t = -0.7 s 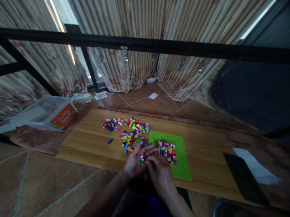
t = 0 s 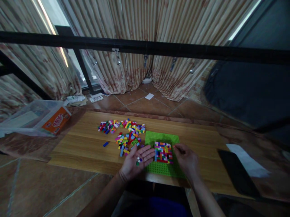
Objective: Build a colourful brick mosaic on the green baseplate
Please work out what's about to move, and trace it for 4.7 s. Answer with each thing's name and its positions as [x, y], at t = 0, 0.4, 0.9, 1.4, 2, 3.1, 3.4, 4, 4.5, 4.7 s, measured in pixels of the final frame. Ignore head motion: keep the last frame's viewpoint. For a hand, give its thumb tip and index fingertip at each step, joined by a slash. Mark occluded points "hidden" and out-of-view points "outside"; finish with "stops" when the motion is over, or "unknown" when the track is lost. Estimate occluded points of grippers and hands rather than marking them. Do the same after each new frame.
small pale pink brick: [138, 158] [138, 158] [138, 158] [138, 158] [138, 158] [154, 148] [156, 145] stops
right hand: [175, 147]/[174, 147] [172, 146]/[169, 144] [171, 144]/[169, 144] [170, 146]/[168, 143] [171, 146]/[169, 143] [156, 149]/[154, 149] [158, 146]/[156, 145] stops

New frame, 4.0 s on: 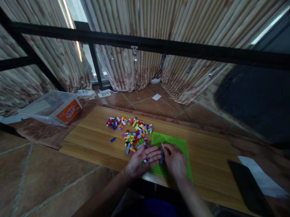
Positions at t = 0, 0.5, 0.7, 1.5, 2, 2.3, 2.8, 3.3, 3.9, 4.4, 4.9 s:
small purple brick: [147, 160] [147, 160] [147, 160] [147, 159] [147, 159] [153, 156] [162, 152] [163, 147] [164, 147] hidden hidden
right hand: [165, 148]/[162, 146] [165, 147]/[162, 146] [164, 147]/[161, 147] [165, 150]/[160, 147] [157, 159]/[153, 155] [148, 162]/[145, 158] [165, 155]/[162, 152] [166, 148]/[162, 146] [168, 149]/[164, 147] [168, 151]/[163, 147] [169, 153]/[164, 147]

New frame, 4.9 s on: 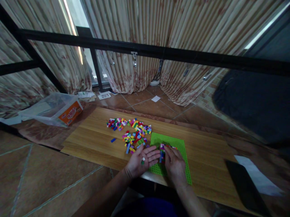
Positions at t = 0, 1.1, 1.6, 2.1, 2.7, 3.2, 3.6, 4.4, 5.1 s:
right hand: [167, 153]/[163, 147] [154, 156]/[148, 155] [169, 150]/[166, 148] [167, 148]/[164, 146] [168, 150]/[163, 147] [168, 151]/[164, 146] [144, 164]/[141, 163] [150, 161]/[147, 162] [168, 159]/[163, 154]

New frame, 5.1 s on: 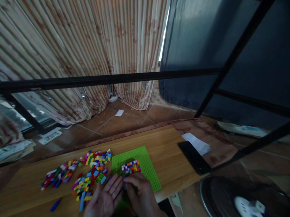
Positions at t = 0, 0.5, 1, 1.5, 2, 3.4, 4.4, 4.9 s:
left hand: [100, 183]/[116, 175] [104, 185]/[113, 176] [110, 185]/[110, 174] [109, 185]/[111, 174] [107, 182]/[116, 171] [108, 182]/[118, 175] [109, 186]/[119, 179] [108, 187]/[119, 179]
right hand: [128, 186]/[120, 184] [142, 181]/[138, 178] [155, 173]/[150, 171] [159, 170]/[154, 168] [159, 171]/[155, 169] [155, 172]/[151, 170] [130, 169]/[126, 168] [130, 168]/[128, 165]

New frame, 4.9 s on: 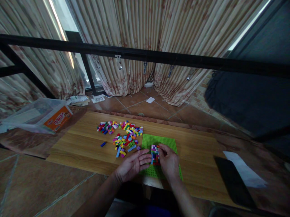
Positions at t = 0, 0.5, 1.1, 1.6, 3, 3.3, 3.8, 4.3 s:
pile of loose colourful bricks: [123, 134] [123, 134] [123, 134] [123, 134] [123, 136] [126, 137] [126, 139] [125, 140]
left hand: [140, 152]/[149, 152] [141, 153]/[149, 151] [141, 153]/[148, 152] [122, 160]/[125, 155] [121, 138]/[120, 130] [108, 124]/[107, 119] [114, 142]/[115, 132] [123, 129]/[124, 123]
right hand: [160, 148]/[158, 145] [160, 147]/[159, 145] [164, 148]/[163, 146] [153, 164]/[163, 149] [165, 163]/[170, 151] stops

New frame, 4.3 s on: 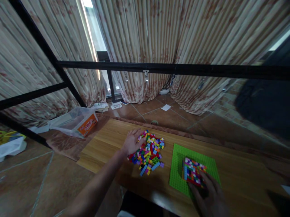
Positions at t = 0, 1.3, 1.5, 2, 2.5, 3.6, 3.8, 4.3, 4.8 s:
small red brick: hidden hidden hidden [148, 134] hidden [187, 211] [192, 215] outside [172, 214]
left hand: [145, 140]/[146, 133] [148, 140]/[150, 140] [147, 140]/[150, 141] [148, 136]/[149, 137] [154, 169]/[154, 162] outside outside outside [171, 212]/outside
right hand: [193, 184]/[199, 172] [193, 184]/[199, 171] [193, 184]/[199, 171] [199, 185]/[205, 173] [163, 172]/[159, 163] [191, 213]/[188, 216] outside/[190, 215] outside [176, 211]/[168, 205]

